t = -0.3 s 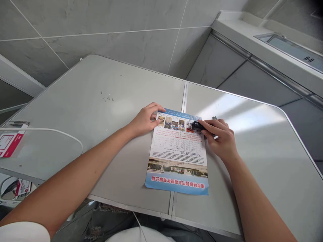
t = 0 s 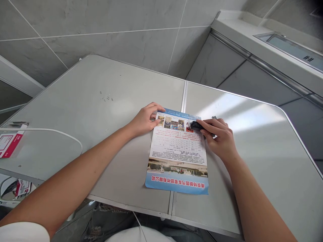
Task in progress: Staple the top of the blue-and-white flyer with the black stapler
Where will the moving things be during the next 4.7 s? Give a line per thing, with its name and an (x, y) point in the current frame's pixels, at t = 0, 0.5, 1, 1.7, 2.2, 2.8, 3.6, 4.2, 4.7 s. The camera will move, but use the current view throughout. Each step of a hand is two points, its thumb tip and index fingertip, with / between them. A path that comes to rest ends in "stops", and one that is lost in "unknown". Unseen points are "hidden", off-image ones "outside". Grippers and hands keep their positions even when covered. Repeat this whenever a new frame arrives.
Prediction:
black stapler: (202, 128) (201, 128) (201, 127) (216, 121) (218, 121) (218, 121) (218, 120) (171, 144) (210, 152)
blue-and-white flyer: (179, 149) (178, 149) (177, 148) (178, 149) (180, 153) (180, 153) (169, 155) (174, 158) (211, 167)
left hand: (161, 120)/(167, 114) (161, 120)/(167, 114) (162, 119)/(166, 112) (165, 118)/(165, 113) (166, 122)/(164, 114) (161, 121)/(164, 115) (160, 126)/(168, 124) (156, 107)/(147, 114) (147, 100)/(132, 110)
right hand: (204, 129)/(195, 122) (203, 129)/(192, 122) (204, 131)/(188, 122) (217, 124)/(216, 118) (217, 121)/(219, 116) (215, 121)/(218, 117) (218, 120)/(220, 114) (170, 150)/(166, 139) (209, 159)/(208, 145)

